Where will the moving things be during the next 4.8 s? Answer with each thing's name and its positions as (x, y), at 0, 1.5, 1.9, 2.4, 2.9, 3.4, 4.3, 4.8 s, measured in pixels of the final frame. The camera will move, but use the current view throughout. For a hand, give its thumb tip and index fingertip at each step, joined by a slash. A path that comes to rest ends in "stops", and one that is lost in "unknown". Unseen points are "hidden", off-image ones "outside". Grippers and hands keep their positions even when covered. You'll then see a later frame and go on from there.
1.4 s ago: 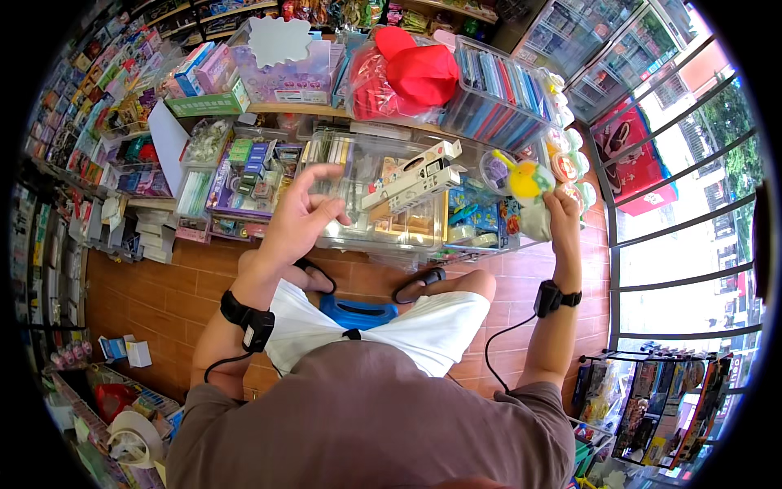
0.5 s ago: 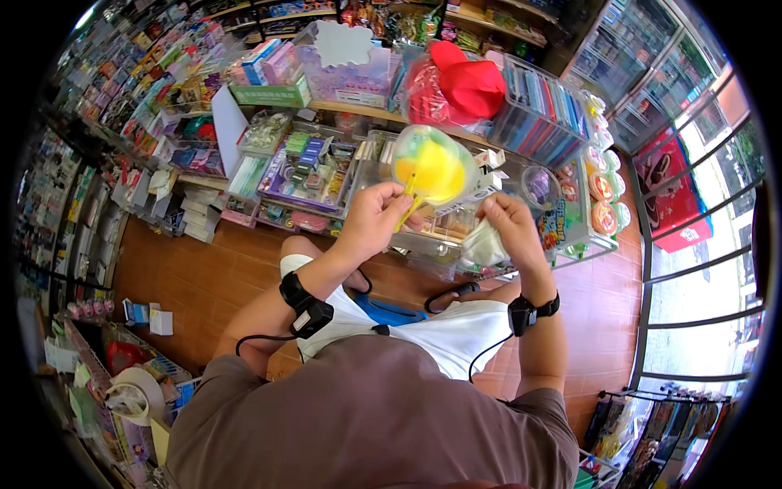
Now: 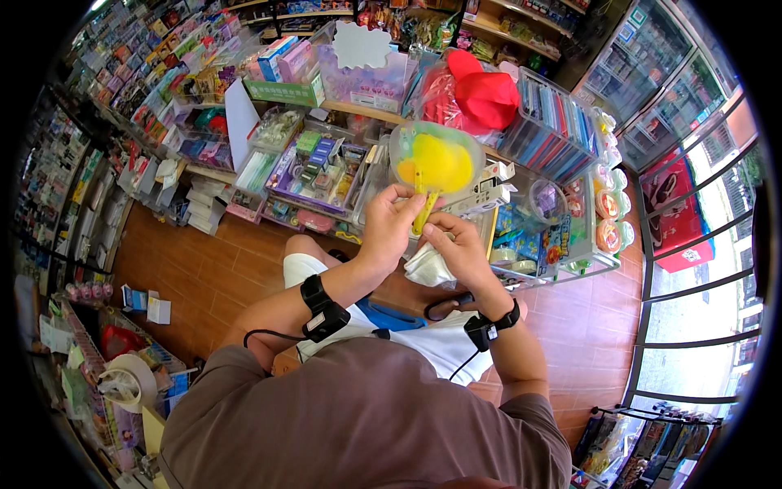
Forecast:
yellow duck folding fan: (437, 164) (424, 164) (431, 190) (429, 220) (447, 241) (447, 232) (448, 233) (440, 234)
white cloth: (429, 267) (431, 261) (444, 279) (432, 301) (445, 314) (445, 311) (440, 313) (437, 311)
left hand: (423, 195)/(425, 196) (418, 202)/(421, 202) (437, 228)/(439, 225) (423, 252)/(428, 247) (379, 261)/(379, 257) (382, 259)/(382, 255) (378, 261)/(378, 256) (376, 260)/(375, 256)
right hand: (425, 230)/(420, 233) (436, 217)/(429, 229) (440, 239)/(436, 251) (431, 272)/(435, 275) (445, 288)/(444, 297) (446, 283)/(445, 292) (442, 283)/(439, 290) (437, 281)/(434, 289)

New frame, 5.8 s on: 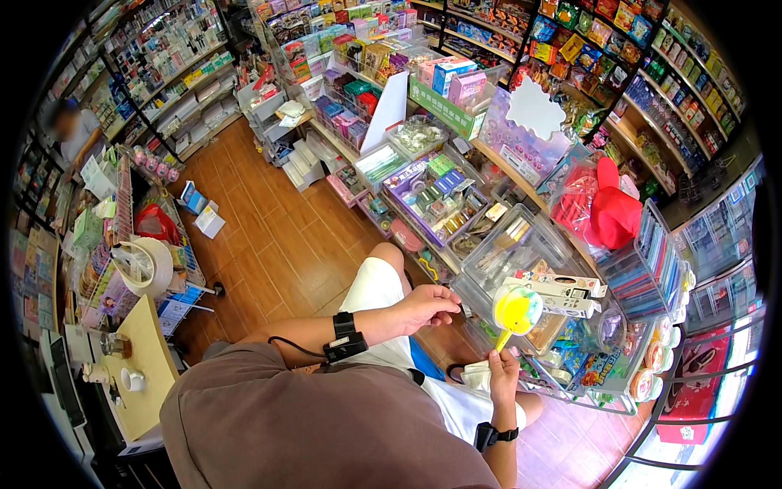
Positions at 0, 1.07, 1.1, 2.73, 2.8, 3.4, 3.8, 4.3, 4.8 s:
yellow duck folding fan: (517, 311) (540, 321) (537, 319) (523, 302) (525, 302) (519, 284) (519, 297) (513, 267) (513, 257)
white cloth: (478, 375) (482, 379) (480, 378) (474, 369) (476, 370) (489, 363) (531, 348) stops
left hand: (457, 308)/(457, 303) (455, 310)/(458, 305) (456, 309)/(457, 305) (481, 301)/(488, 302) (487, 310)/(495, 310) (497, 311)/(502, 316) (491, 319)/(491, 322) (485, 283)/(489, 286) (482, 262)/(490, 264)
right hand: (493, 351)/(486, 359) (501, 356)/(493, 357) (500, 354)/(491, 356) (500, 346)/(487, 353) (501, 345)/(488, 352) (508, 339)/(502, 342) (548, 315)/(544, 319) (555, 319)/(550, 317) (554, 320)/(548, 322)

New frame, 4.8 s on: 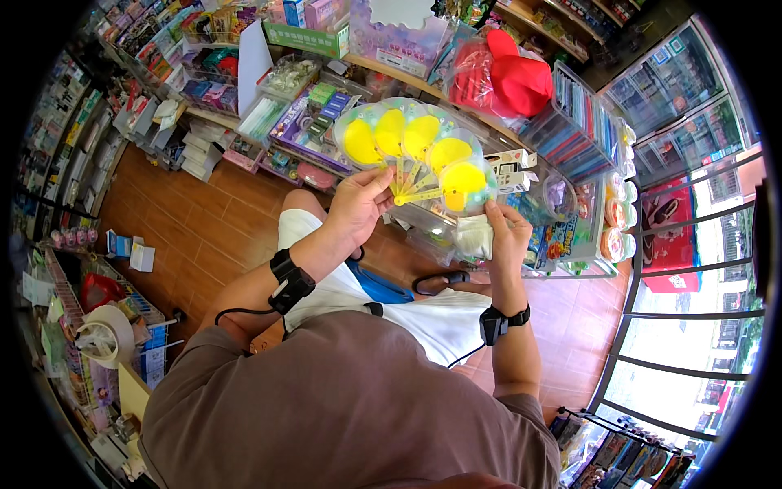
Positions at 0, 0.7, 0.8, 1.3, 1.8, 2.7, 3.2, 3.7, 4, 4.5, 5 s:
yellow duck folding fan: (418, 154) (412, 133) (413, 128) (426, 141) (418, 140) (416, 137) (406, 135) (435, 147) (455, 177) (439, 183) (434, 171)
white cloth: (474, 237) (464, 249) (460, 251) (479, 255) (463, 259) (452, 262) (456, 267) (426, 239) (442, 253) (447, 258) (470, 233)
left hand: (385, 171)/(395, 170) (374, 143)/(384, 142) (374, 143)/(384, 141) (391, 145)/(399, 149) (382, 145)/(391, 147) (379, 139)/(388, 142) (370, 137)/(377, 138) (410, 174)/(412, 165) (440, 210)/(443, 192) (445, 230)/(441, 222) (421, 202)/(427, 220)
right hand: (489, 204)/(483, 208) (472, 216)/(470, 224) (468, 220)/(467, 228) (485, 216)/(480, 226) (468, 221)/(470, 240) (460, 223)/(453, 233) (468, 230)/(457, 234) (445, 204)/(429, 204) (455, 215)/(444, 206) (448, 216)/(446, 219) (469, 188)/(462, 175)

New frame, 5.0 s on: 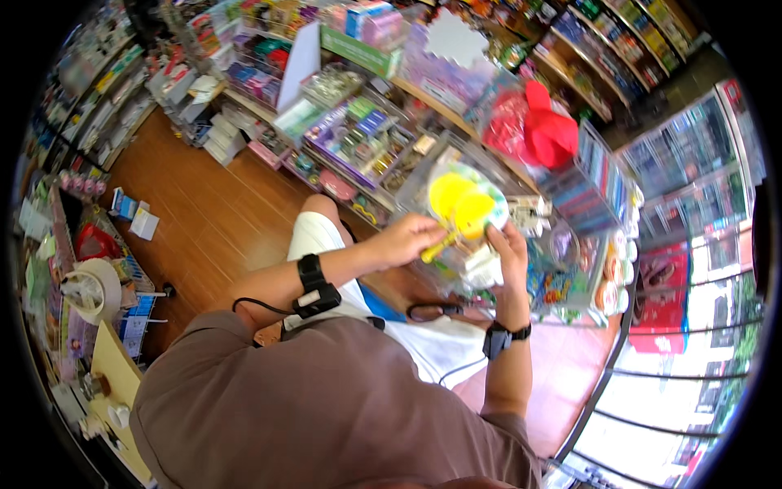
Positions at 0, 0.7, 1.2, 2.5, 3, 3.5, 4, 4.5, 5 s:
yellow duck folding fan: (466, 205) (480, 225) (483, 240) (450, 202) stops
white cloth: (484, 269) (478, 276) (490, 270) (481, 232) (554, 280) (545, 274) (580, 284) (566, 305) (559, 265)
left hand: (447, 231)/(448, 249) (455, 248)/(446, 269) (448, 252)/(430, 267) (381, 238)/(392, 242) (400, 253)/(409, 256) (414, 262)/(421, 264) (425, 257)/(433, 259) (470, 264)/(478, 263) (454, 280)/(458, 288)
right hand: (491, 227)/(486, 214) (493, 235)/(484, 226) (502, 237)/(493, 232) (489, 204)/(493, 204) (565, 260)/(564, 262) (549, 257)/(554, 257) (605, 276)/(601, 275) (585, 290)/(579, 288) (571, 251)/(568, 254)

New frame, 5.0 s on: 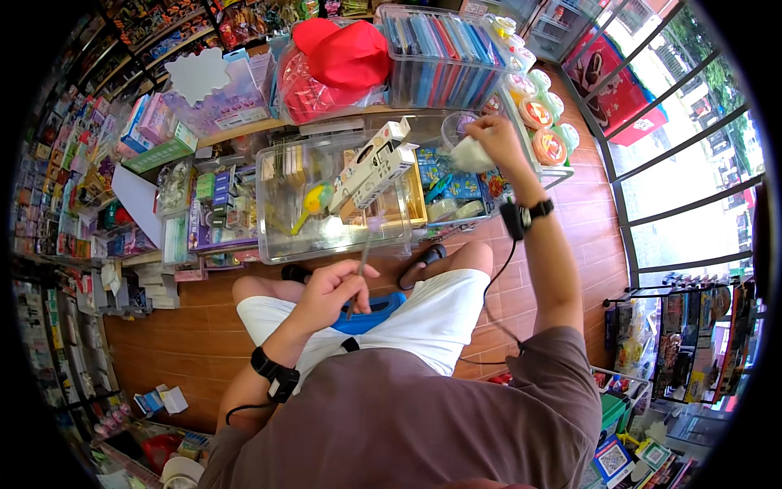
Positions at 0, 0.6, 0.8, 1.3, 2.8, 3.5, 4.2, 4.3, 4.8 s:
white cloth: (470, 155) (468, 161) (472, 153) (530, 170) (417, 300) (428, 239) (421, 243) (428, 252) (385, 189)
pen with purple ornament: (364, 254) (311, 285) (308, 278) (309, 265) (349, 213) (371, 221) (361, 233) (369, 243) (331, 186)
pale purple pen cap: hidden hidden hidden (506, 137) (379, 299) (355, 258) (335, 258) (340, 269) (305, 202)
left hand: (363, 279)/(375, 279) (314, 295)/(327, 289) (311, 288)/(325, 279) (311, 274)/(325, 265) (357, 219)/(373, 199) (356, 267)/(370, 264) (341, 266)/(342, 248) (346, 273)/(348, 254) (291, 278)/(279, 244)
right hand: (470, 133)/(471, 136) (461, 156)/(466, 155) (464, 151)/(464, 153) (509, 137)/(496, 135) (368, 249)/(370, 261) (407, 169)/(392, 164) (394, 195)/(398, 203) (394, 212)/(399, 218) (366, 159)/(368, 160)

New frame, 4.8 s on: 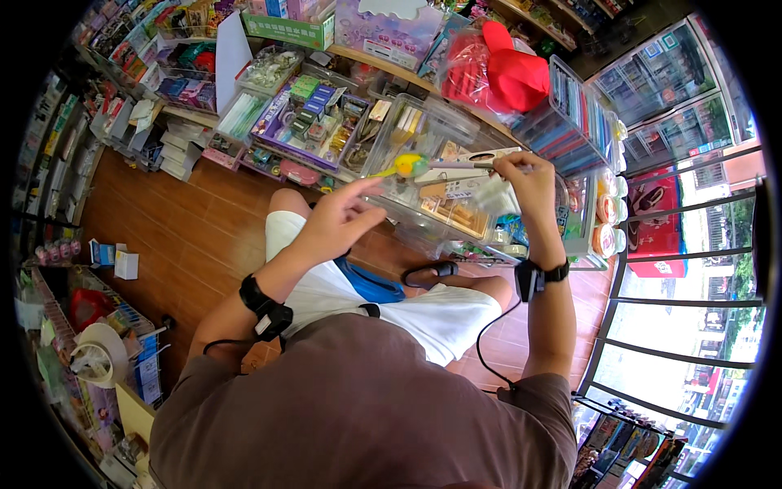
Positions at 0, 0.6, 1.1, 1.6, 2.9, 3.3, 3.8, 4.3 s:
white cloth: (495, 196) (432, 152) (474, 187) (554, 231) (528, 201) (541, 203) (571, 226) (551, 230)
pen with purple ornament: (464, 165) (410, 144) (420, 155) stops
pale purple pen cap: (441, 164) (398, 147) (401, 149) stops
blue and yellow folding fan: hidden hidden hidden hidden hidden hidden (568, 188) (466, 235)
left hand: (378, 217)/(382, 182) (324, 223)/(331, 206) (335, 201)/(342, 171) (360, 215)/(378, 194) (386, 240)/(398, 220) (382, 245)/(398, 222) (396, 238)/(411, 220) (464, 246)/(469, 226)
right hand: (496, 163)/(495, 164) (437, 136)/(435, 139) (487, 155)/(476, 149) (566, 212)/(565, 212) (523, 202)/(524, 197) (533, 205)/(540, 199) (565, 194)/(571, 194) (480, 250)/(489, 239)

